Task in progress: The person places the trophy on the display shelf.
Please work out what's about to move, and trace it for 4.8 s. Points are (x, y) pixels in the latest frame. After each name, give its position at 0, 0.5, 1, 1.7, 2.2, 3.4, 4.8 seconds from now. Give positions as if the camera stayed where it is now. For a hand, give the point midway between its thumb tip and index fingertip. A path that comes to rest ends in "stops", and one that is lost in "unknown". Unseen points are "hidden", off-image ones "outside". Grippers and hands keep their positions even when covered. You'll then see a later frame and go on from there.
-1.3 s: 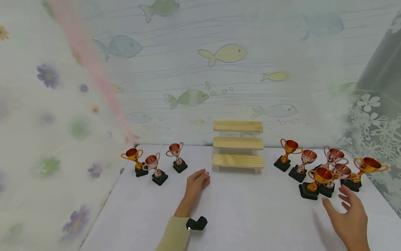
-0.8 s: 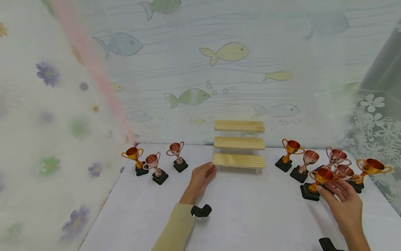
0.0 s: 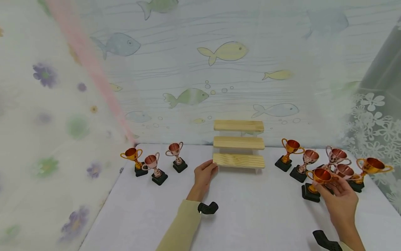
gold trophy with black base: (316, 184) (316, 184) (317, 182) (302, 183) (280, 171) (248, 136) (226, 111)
right hand: (319, 176) (318, 176) (319, 175) (302, 176) (281, 164) (248, 129) (225, 102)

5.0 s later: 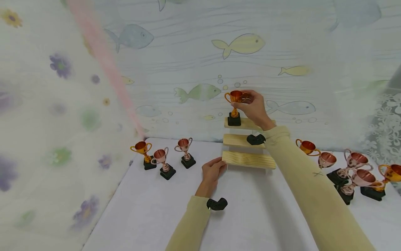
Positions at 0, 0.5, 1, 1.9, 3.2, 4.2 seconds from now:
right hand: (234, 98) (232, 98) (232, 99) (254, 108) (377, 160) (364, 175)

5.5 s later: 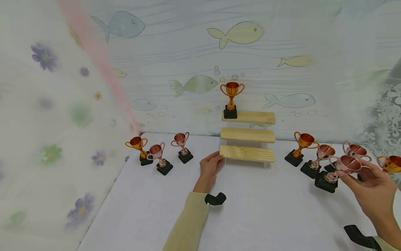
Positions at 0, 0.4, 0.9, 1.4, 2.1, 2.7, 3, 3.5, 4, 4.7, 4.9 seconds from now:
rose-pink trophy with black base: (337, 173) (315, 172) (288, 173) (270, 167) (262, 140) (261, 118) (259, 111) (253, 104) stops
right hand: (343, 166) (319, 164) (291, 166) (272, 162) (265, 133) (262, 111) (261, 103) (253, 94) (252, 93) (250, 93) (251, 96)

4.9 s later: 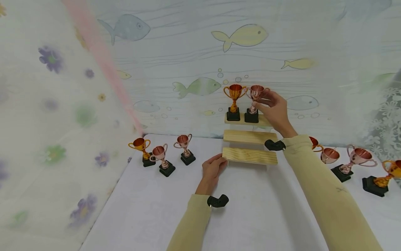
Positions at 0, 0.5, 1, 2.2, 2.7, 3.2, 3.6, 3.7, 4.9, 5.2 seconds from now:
rose-pink trophy with black base: (327, 159) (327, 159) (327, 159) (327, 159) (331, 167) (333, 170) (335, 173) (336, 174) (327, 183) (316, 183)
right hand: (254, 99) (271, 104) (309, 105) (330, 142) (327, 147) (330, 153) (326, 159) (326, 161) (321, 169) (310, 170)

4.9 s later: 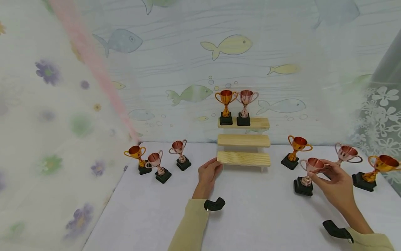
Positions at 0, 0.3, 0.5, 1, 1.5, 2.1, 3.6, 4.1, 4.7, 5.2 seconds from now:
rose-pink trophy with black base: (309, 176) (298, 176) (291, 172) (278, 154) (272, 130) (267, 113) (263, 108) stops
right hand: (311, 168) (300, 168) (293, 165) (280, 147) (274, 124) (269, 104) (263, 100) (270, 101) (304, 110) (304, 135)

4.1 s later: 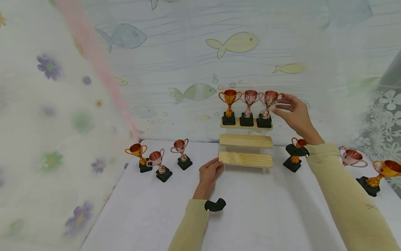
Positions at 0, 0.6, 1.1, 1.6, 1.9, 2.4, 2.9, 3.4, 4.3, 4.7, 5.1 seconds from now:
gold trophy with black base: (297, 155) (297, 155) (297, 155) (297, 156) (297, 156) (296, 156) (292, 156) (281, 153) (243, 135) (235, 133) (231, 129)
right hand: (275, 102) (310, 112) (309, 138) (298, 148) (297, 147) (298, 149) (293, 148) (281, 145) (244, 126) (235, 124) (230, 120)

